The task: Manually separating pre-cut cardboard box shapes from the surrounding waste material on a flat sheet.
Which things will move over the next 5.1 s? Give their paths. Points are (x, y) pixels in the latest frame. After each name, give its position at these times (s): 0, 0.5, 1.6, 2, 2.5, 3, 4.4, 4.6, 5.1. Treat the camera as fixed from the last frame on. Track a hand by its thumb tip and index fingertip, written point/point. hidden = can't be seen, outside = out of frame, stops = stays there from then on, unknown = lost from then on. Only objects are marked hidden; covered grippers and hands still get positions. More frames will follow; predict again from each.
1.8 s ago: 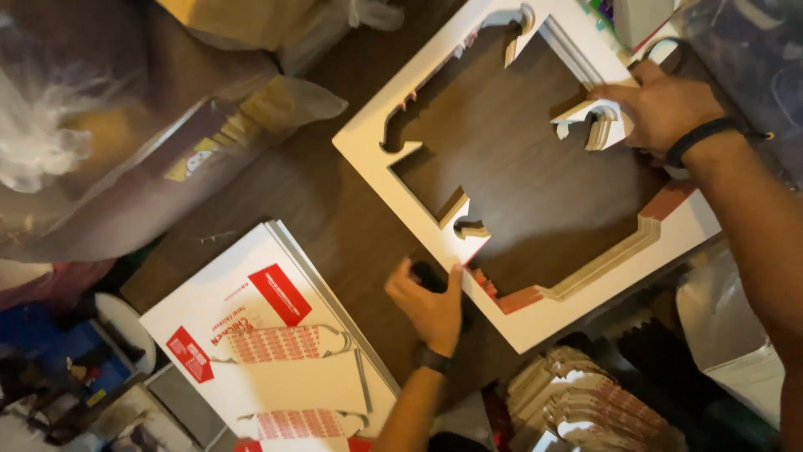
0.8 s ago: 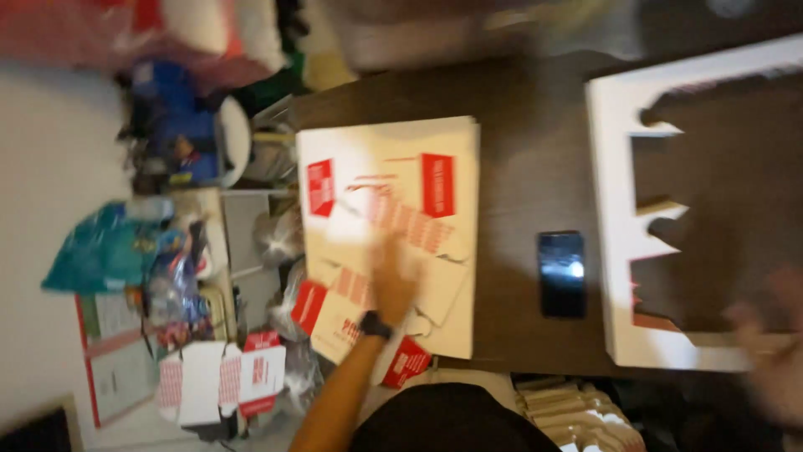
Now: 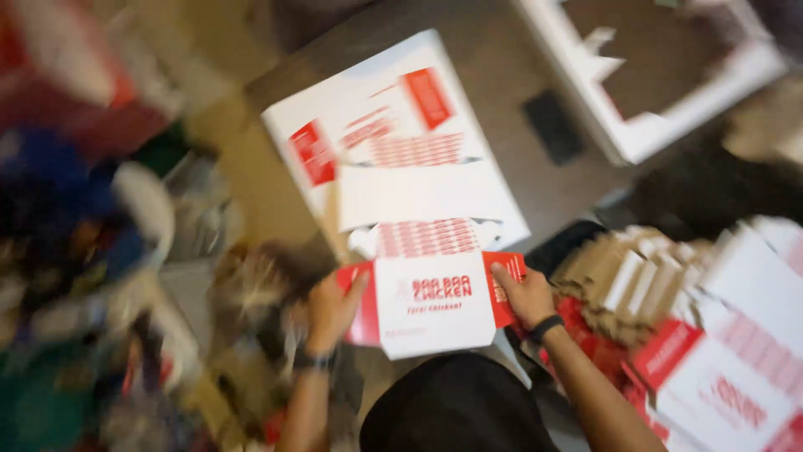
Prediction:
bunch of cut-out box blanks: (420, 239) outside (662, 383) stops
bunch of printed pre-cut cardboard sheets: (389, 144) (389, 144) (393, 187) (399, 180) (399, 179) (377, 171) (438, 181) (418, 174) (436, 197)
left hand: (367, 277)/(356, 282) (658, 375)/(637, 348) (370, 314)/(357, 313) (374, 298)/(367, 300) (375, 277)/(365, 277) (418, 313)/(397, 326) (305, 327)/(276, 326) (304, 322)/(292, 327) (348, 287)/(338, 291)
right hand: (491, 272)/(501, 286) outside (684, 160)/(694, 175) (507, 230)/(520, 214) (496, 239)/(522, 211) (532, 170)/(537, 158) (517, 111)/(523, 94) (513, 97)/(518, 80) (466, 119)/(486, 81)

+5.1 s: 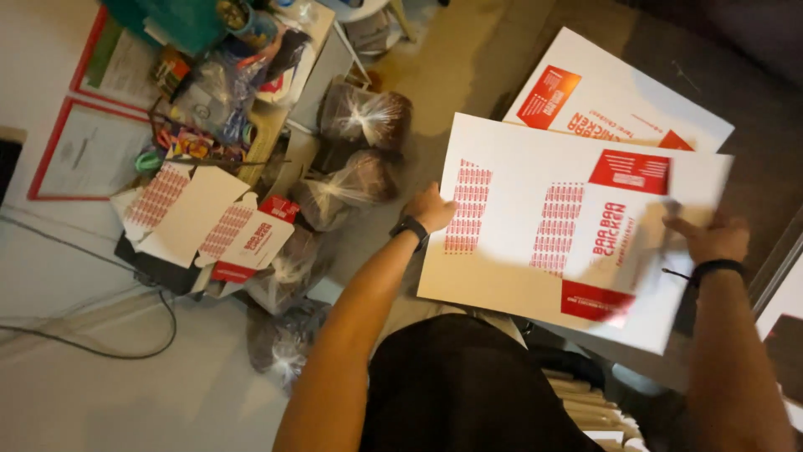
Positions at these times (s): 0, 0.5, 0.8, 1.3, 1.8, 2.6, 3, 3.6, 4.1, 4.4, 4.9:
bunch of printed pre-cut cardboard sheets: (571, 230) (569, 225) (568, 220) (568, 216) (571, 214) (561, 217) (544, 243) (535, 235) stops
left hand: (455, 202)/(440, 195) (466, 207)/(442, 200) (464, 208)/(441, 204) (466, 202)/(439, 204) (467, 207)/(446, 203) (460, 210)/(454, 202) (426, 275)/(413, 271) (452, 305)/(517, 311) stops
right hand: (670, 216)/(722, 215) (459, 225)/(471, 241) (461, 225)/(470, 238) (461, 213)/(468, 227) (458, 212)/(467, 229) (473, 212)/(469, 221) (470, 362)/(453, 355) (438, 327)/(432, 309) (429, 327)/(421, 307) (426, 325)/(418, 308) (424, 324)/(412, 299)

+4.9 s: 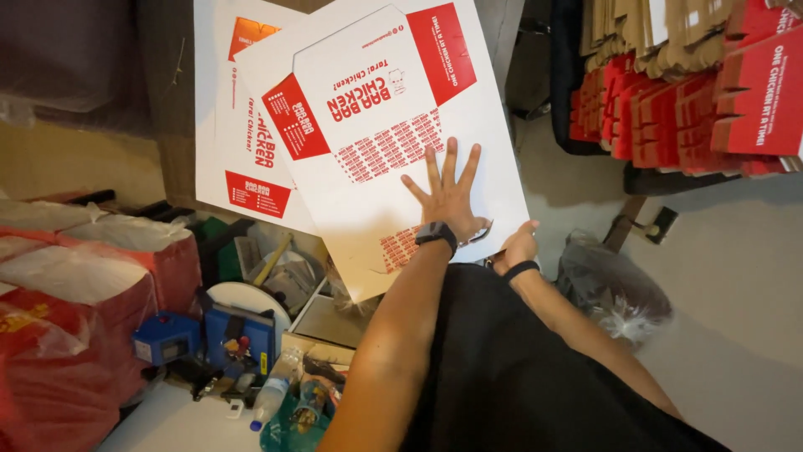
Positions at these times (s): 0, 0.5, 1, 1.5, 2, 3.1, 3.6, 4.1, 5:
bunch of printed pre-cut cardboard sheets: (386, 144) (388, 139) (387, 138) (387, 142) (388, 145) (411, 130) (391, 133) (384, 123) (373, 140)
left hand: (486, 223)/(475, 148) (486, 221)/(477, 146) (488, 175)/(416, 128) (488, 174)/(409, 127) (485, 179)/(413, 127) (345, 232)/(349, 240) (344, 221)/(342, 230) (353, 221)/(350, 235) (402, 253)/(393, 249)
right hand: (534, 215)/(511, 224) (526, 228)/(521, 233) (494, 164)/(501, 150) (496, 169)/(511, 158) (489, 183)/(503, 183) (460, 198)/(462, 184) (358, 248)/(378, 240) (361, 239)/(378, 228) (385, 264)/(400, 241)

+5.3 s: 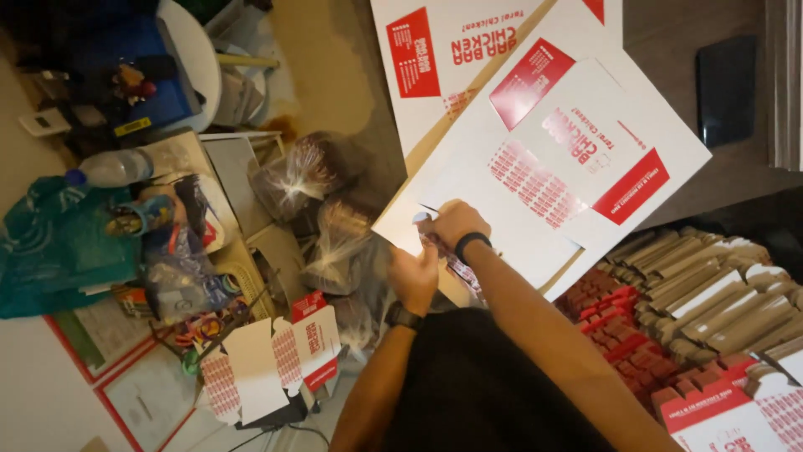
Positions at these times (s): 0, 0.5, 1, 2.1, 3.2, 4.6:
bunch of printed pre-cut cardboard sheets: (542, 173) (544, 173) (542, 174) (524, 178) (522, 195) (521, 165)
left hand: (427, 240)/(407, 246) (414, 210)/(383, 201) (417, 217)/(402, 219) (408, 213)/(396, 211) (400, 212)/(395, 207) (436, 255)/(422, 251)
right hand: (413, 226)/(433, 228) (412, 225)/(429, 233) (431, 226)/(436, 228) (479, 257)/(492, 241) (721, 153)/(693, 107) (464, 255)/(459, 190)

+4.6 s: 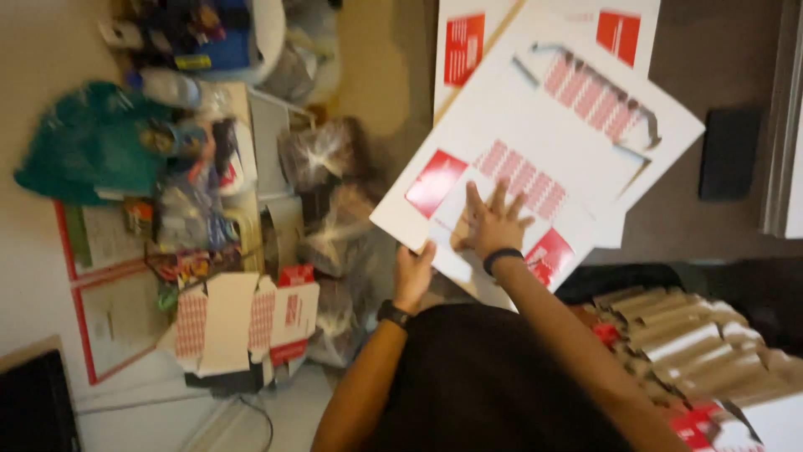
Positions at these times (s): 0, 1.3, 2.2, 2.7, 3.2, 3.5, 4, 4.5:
bunch of printed pre-cut cardboard sheets: (533, 169) (526, 176) (534, 165) (501, 165) (518, 156) (517, 168) (509, 166) (528, 171)
left hand: (435, 233)/(423, 231) (412, 200)/(395, 213) (415, 193)/(402, 181) (506, 266)/(561, 224) (508, 264)/(564, 217) (516, 277)/(573, 219) (517, 252)/(558, 198) (522, 258)/(564, 197)
right hand: (461, 244)/(472, 180) (409, 199)/(429, 211) (415, 206)/(425, 211) (522, 296)/(507, 302) (535, 281)/(508, 310) (546, 275)/(545, 277) (542, 249)/(546, 264) (596, 245)/(556, 257)

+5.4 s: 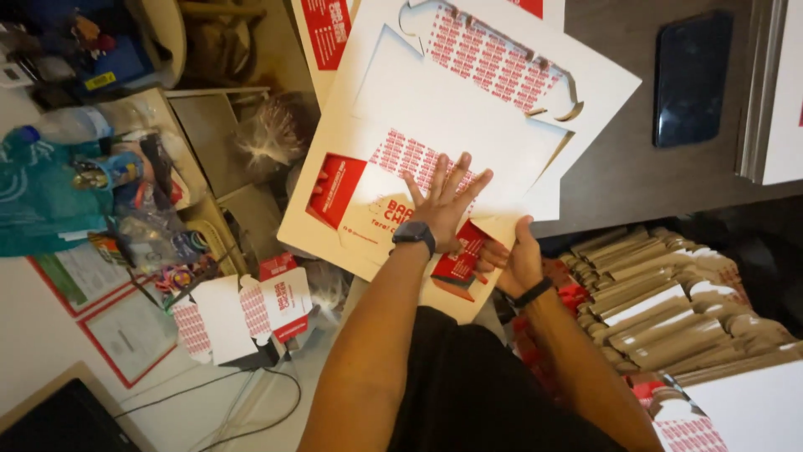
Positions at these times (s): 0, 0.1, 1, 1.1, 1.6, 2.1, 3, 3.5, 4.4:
bunch of printed pre-cut cardboard sheets: (445, 144) (446, 141) (443, 147) (440, 158) (422, 152) (424, 139) (428, 138) (435, 146) (438, 169)
left hand: (455, 248)/(487, 172) (455, 248)/(487, 173) (452, 246)/(484, 171) (449, 244)/(483, 172) (510, 186)/(506, 96) (486, 188)/(504, 125) (473, 211)/(499, 128) (415, 158)/(424, 122) (349, 134)/(338, 125)
right hand: (530, 219)/(481, 232) (529, 220)/(477, 231) (498, 231)/(490, 237) (498, 224)/(492, 228) (486, 220)/(499, 223) (480, 220)/(496, 223) (479, 218)/(489, 223) (478, 238)/(491, 236) (368, 117)/(367, 146)

